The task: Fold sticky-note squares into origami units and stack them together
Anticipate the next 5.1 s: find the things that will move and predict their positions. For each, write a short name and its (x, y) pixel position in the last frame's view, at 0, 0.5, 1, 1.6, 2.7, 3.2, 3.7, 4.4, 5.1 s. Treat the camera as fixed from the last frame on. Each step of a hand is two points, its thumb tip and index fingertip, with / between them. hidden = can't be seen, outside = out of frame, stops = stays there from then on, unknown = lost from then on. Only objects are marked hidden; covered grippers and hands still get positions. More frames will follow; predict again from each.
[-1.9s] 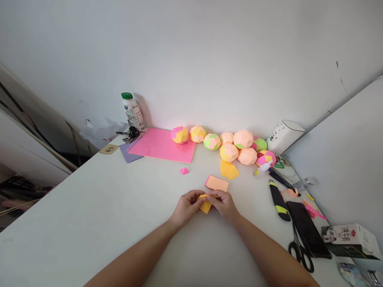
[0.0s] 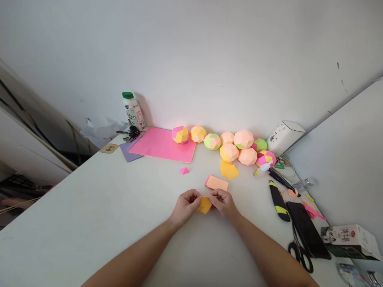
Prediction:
left hand: (202, 197)/(200, 202) (206, 202)/(204, 207) (202, 196)/(200, 201) (201, 193)/(199, 198) (204, 196)/(203, 186) (207, 199)/(206, 194) stops

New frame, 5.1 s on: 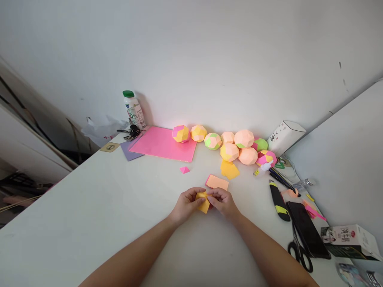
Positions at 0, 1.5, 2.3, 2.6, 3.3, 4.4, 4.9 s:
left hand: (206, 197)/(206, 192) (203, 195)/(207, 192) (204, 195)/(206, 196) (204, 195)/(206, 196) (205, 195)/(205, 199) stops
right hand: (209, 198)/(207, 195) (207, 199)/(203, 197) (206, 199)/(204, 198) (206, 199)/(203, 200) (205, 200)/(204, 203) (206, 201)/(208, 207) (206, 199)/(207, 203)

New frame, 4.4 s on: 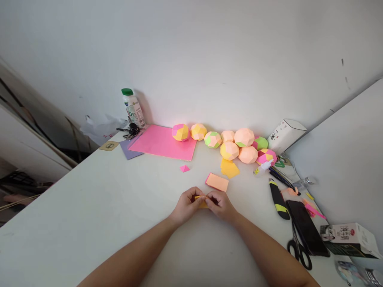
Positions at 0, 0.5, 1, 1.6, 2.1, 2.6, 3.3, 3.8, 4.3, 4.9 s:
yellow sticky-note origami piece: (202, 202) (203, 202) (207, 203) (206, 199) (206, 195) stops
left hand: (206, 196)/(203, 200) (205, 194)/(203, 198) (205, 193)/(201, 199) (205, 194)/(203, 200) (203, 191)/(202, 195) (206, 197)/(206, 190) stops
right hand: (205, 200)/(208, 206) (206, 198)/(207, 202) (211, 196)/(213, 201) (209, 197)/(210, 199) (208, 197)/(209, 201) (209, 195)/(204, 188) (209, 196)/(205, 189) (208, 196)/(205, 189) (209, 196)/(206, 194) (209, 195)/(207, 193)

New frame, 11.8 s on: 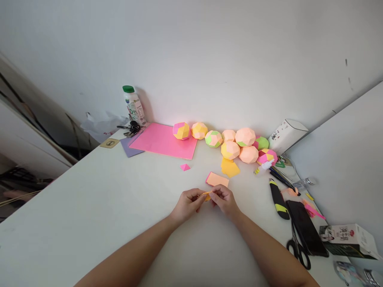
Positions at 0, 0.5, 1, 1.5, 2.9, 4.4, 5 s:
left hand: (208, 195)/(210, 199) (207, 195)/(207, 202) (207, 195)/(205, 200) (207, 198)/(204, 204) (204, 190)/(199, 194) (199, 187)/(202, 190) (203, 191)/(204, 191)

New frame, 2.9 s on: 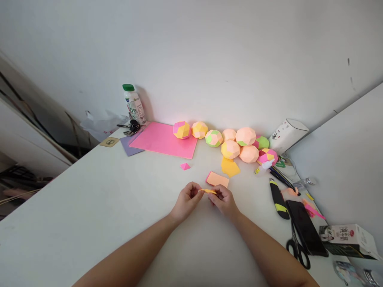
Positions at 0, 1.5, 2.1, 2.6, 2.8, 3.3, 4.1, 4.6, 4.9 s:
yellow sticky-note origami piece: (208, 191) (203, 193) (205, 193) (203, 193) (203, 194) (203, 198) (203, 194) (205, 197) (205, 197)
left hand: (204, 190)/(200, 193) (199, 187)/(203, 189) (203, 190)/(204, 191) (204, 188)/(203, 193) (204, 188)/(201, 195) (205, 190)/(200, 197) (206, 193)/(207, 189) (206, 201)/(210, 188) (207, 201)/(210, 186)
right hand: (209, 194)/(211, 195) (209, 195)/(206, 197) (212, 191)/(212, 195) (209, 197)/(207, 197) (211, 200)/(206, 196) (209, 203)/(201, 201) (209, 199)/(203, 199) (208, 196)/(208, 197) (208, 196)/(209, 199)

